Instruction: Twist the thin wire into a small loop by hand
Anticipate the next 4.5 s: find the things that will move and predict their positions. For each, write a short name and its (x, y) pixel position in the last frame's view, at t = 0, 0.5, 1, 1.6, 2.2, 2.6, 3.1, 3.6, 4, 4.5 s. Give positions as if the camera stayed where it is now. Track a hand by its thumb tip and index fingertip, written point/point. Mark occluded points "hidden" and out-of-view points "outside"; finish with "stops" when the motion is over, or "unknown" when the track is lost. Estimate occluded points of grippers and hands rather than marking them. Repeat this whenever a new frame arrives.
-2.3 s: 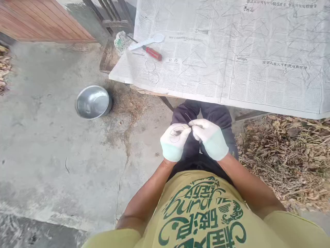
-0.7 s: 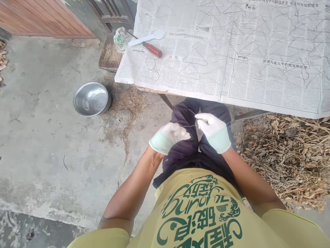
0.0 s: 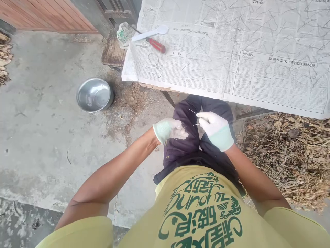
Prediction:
thin metal wire: (192, 125) (193, 126) (194, 122) (194, 124) (194, 124) (196, 128) (191, 131) (199, 132) (193, 127) (193, 127)
left hand: (184, 128)/(179, 129) (186, 123)/(182, 130) (184, 126)/(186, 123) (184, 126)/(184, 127) (183, 123)/(183, 130) (188, 127)/(186, 135) (196, 133)/(194, 134) (199, 135)/(196, 137) (188, 125)/(189, 130) (183, 122)/(182, 132)
right hand: (202, 119)/(196, 115) (203, 119)/(196, 117) (206, 117)/(200, 114) (205, 119)/(198, 116) (204, 117)/(198, 114) (203, 116)/(201, 111) (188, 127)/(192, 130) (191, 108)/(190, 123) (202, 121)/(201, 128) (201, 122)/(196, 119)

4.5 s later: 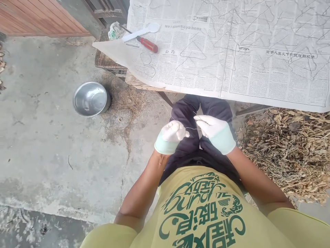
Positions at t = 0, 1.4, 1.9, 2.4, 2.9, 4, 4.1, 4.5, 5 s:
thin metal wire: (191, 128) (189, 122) (188, 116) (189, 117) (188, 120) (191, 123) (191, 123) (189, 120) (190, 120)
left hand: (180, 124)/(179, 133) (185, 131)/(181, 141) (182, 126)/(182, 134) (186, 127)/(189, 127) (194, 132)/(192, 137) (194, 132)/(192, 138) (192, 130)/(191, 135) (195, 132)/(195, 129) (194, 131)/(194, 129)
right hand: (199, 122)/(193, 119) (199, 123)/(192, 118) (201, 119)/(194, 117) (200, 118)/(194, 116) (199, 119)/(193, 118) (201, 120)/(194, 118) (201, 120)/(195, 118) (197, 125)/(191, 123) (199, 127)/(194, 127)

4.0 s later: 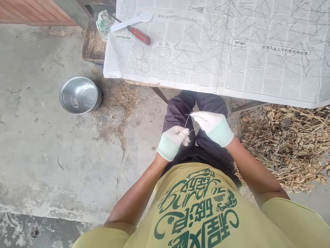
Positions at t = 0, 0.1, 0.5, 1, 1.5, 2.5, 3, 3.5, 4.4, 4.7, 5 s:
thin curled metal wire: (140, 59) (140, 59) (140, 59) (140, 59) (140, 59) (140, 59) (140, 59) hidden hidden hidden (180, 111)
left hand: (190, 128)/(188, 135) (188, 126)/(187, 132) (191, 128)/(191, 125) (190, 127)/(190, 126) (185, 127)/(185, 126) unknown
right hand: (197, 117)/(190, 115) (197, 117)/(190, 115) (193, 121)/(186, 119) (195, 123)/(190, 124) (197, 119)/(192, 120) (195, 131)/(192, 132) (196, 131)/(193, 132) (195, 131)/(193, 132) (194, 131)/(192, 134) (195, 125)/(195, 133) (196, 120)/(191, 126)

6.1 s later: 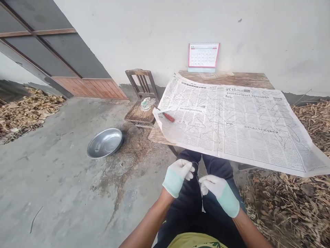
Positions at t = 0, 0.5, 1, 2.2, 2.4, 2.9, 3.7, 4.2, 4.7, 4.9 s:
thin curled metal wire: (197, 172) (197, 172) (198, 170) (200, 181) (191, 172) (191, 168) (189, 172) (189, 168) (189, 172) (190, 173)
left hand: (193, 162)/(192, 169) (193, 164)/(192, 171) (195, 164)/(193, 169) (201, 182)/(199, 184) (202, 181)/(200, 183) (202, 182)/(200, 187) (202, 189)/(202, 195) (200, 183)/(199, 188) (201, 187)/(200, 192) (204, 190)/(201, 196)
right hand: (204, 181)/(199, 183) (206, 180)/(200, 181) (211, 178)/(205, 178) (207, 175)/(204, 183) (206, 173)/(202, 176) (209, 174)/(204, 175) (208, 174)/(205, 174) (207, 178)/(204, 175) stops

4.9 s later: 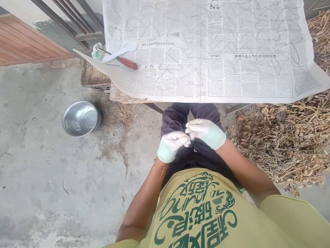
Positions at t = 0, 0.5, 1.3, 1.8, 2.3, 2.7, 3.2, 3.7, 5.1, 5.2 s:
thin curled metal wire: (176, 126) (176, 128) (176, 127) (180, 126) (185, 130) (186, 128) (186, 131) stops
left hand: (189, 138)/(188, 143) (187, 140)/(187, 146) (190, 136)/(189, 140) (191, 133)/(190, 135) (181, 129)/(180, 122) (191, 136)/(191, 137) (188, 134)/(185, 144) (186, 134)/(183, 145) (187, 135)/(186, 140) (188, 136)/(187, 141)
right hand: (189, 127)/(187, 126) (186, 128)/(184, 127) (191, 122)/(184, 124) (189, 127)/(188, 130) (192, 126)/(190, 128) (190, 128)/(188, 131) (193, 128)/(188, 122) (195, 123)/(191, 131) (191, 131)/(185, 129) (190, 131)/(185, 132)

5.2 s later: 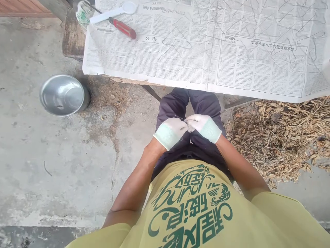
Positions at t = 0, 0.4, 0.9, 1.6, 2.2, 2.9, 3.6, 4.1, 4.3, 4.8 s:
left hand: (187, 126)/(185, 132) (185, 129)/(181, 136) (187, 128)/(178, 135) (185, 127)/(184, 132) (186, 130)/(183, 133) (184, 128)/(184, 131) (179, 128)/(183, 126) (185, 130)/(180, 136) (186, 129)/(179, 137) (178, 130)/(174, 138)
right hand: (189, 122)/(184, 123) (188, 125)/(190, 129) (185, 121)/(190, 127) (187, 124)/(189, 129) (186, 130)/(190, 133) (190, 125)/(193, 129) (192, 122)/(196, 125) (192, 124)/(197, 127) (191, 125)/(197, 127) (195, 123)/(201, 124)

